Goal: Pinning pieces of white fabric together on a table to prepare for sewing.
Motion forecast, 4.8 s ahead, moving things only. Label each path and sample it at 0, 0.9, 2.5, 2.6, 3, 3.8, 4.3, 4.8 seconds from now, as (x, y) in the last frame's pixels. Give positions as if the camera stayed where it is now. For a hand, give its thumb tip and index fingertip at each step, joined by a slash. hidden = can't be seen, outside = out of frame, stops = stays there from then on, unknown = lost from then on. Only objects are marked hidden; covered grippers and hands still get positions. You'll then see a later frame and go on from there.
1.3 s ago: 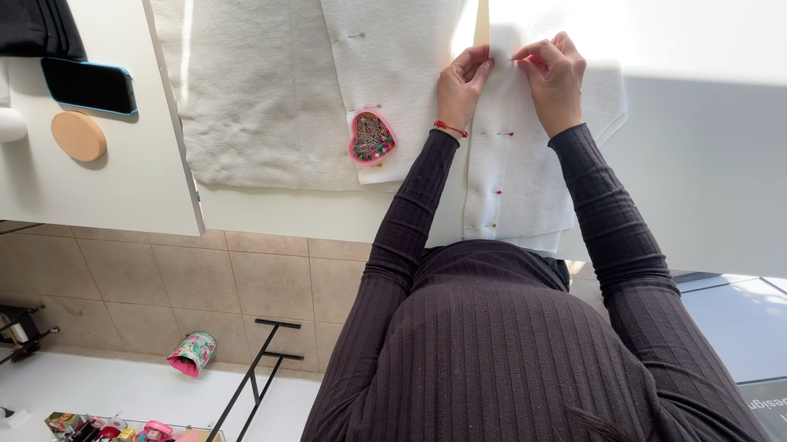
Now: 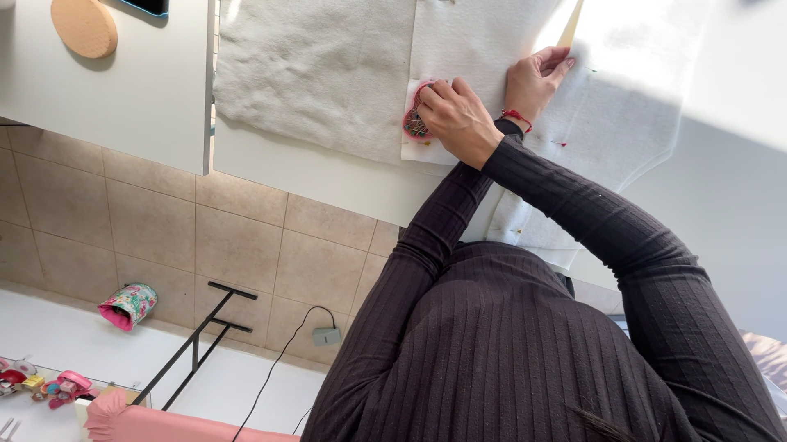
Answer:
white fabric piece with pinned edge: (590, 129) (589, 130) (618, 91) (610, 95) (621, 88) (615, 93) (602, 99) (588, 97)
sewing pin: hidden (660, 2) hidden hidden hidden outside (627, 10) (608, 0)
left hand: (572, 61)/(570, 50) (571, 11)/outside outside outside (591, 5)/outside outside/(588, 12) (601, 2)/(585, 5) (603, 0)/outside
right hand: (434, 116)/(431, 112) (658, 3)/outside unknown

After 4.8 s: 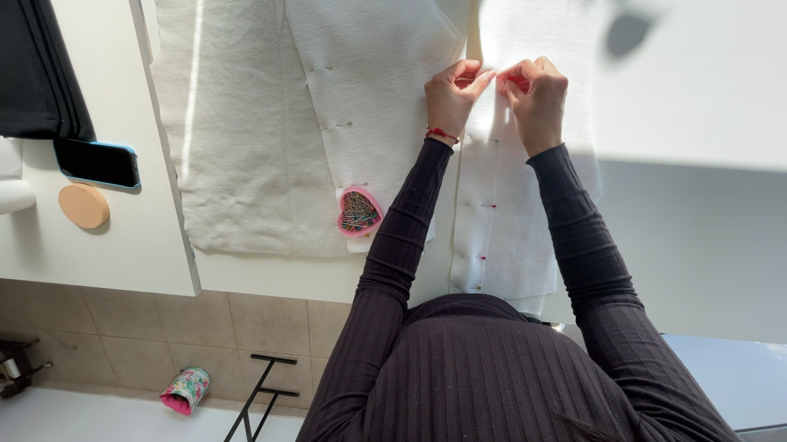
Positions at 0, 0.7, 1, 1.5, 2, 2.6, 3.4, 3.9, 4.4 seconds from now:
white fabric piece with pinned edge: (507, 153) (514, 170) (521, 171) (523, 168) (525, 173) (524, 169) (539, 143) (531, 151) (516, 172)
sewing pin: (496, 74) (509, 81) (515, 83) (520, 77) (522, 84) (506, 89) (479, 96) stops
sewing pin: hidden hidden hidden hidden hidden hidden hidden (324, 211) (521, 31)
left hand: (492, 74)/(483, 69) (496, 75)/(494, 62) (509, 72)/(504, 57) (518, 64)/(512, 52) (519, 73)/(514, 60) (495, 60)/(489, 44) (509, 60)/(496, 41) (490, 68)/(488, 49) (496, 16)/(493, 9)
right hand: (505, 80)/(508, 80) (523, 83)/(518, 87) (526, 87)/(524, 90) (533, 85)/(527, 87) (534, 84)/(529, 85) (477, 93)/(475, 82) (339, 217)/(333, 212) (335, 208)/(327, 207) (529, 35)/(526, 28)

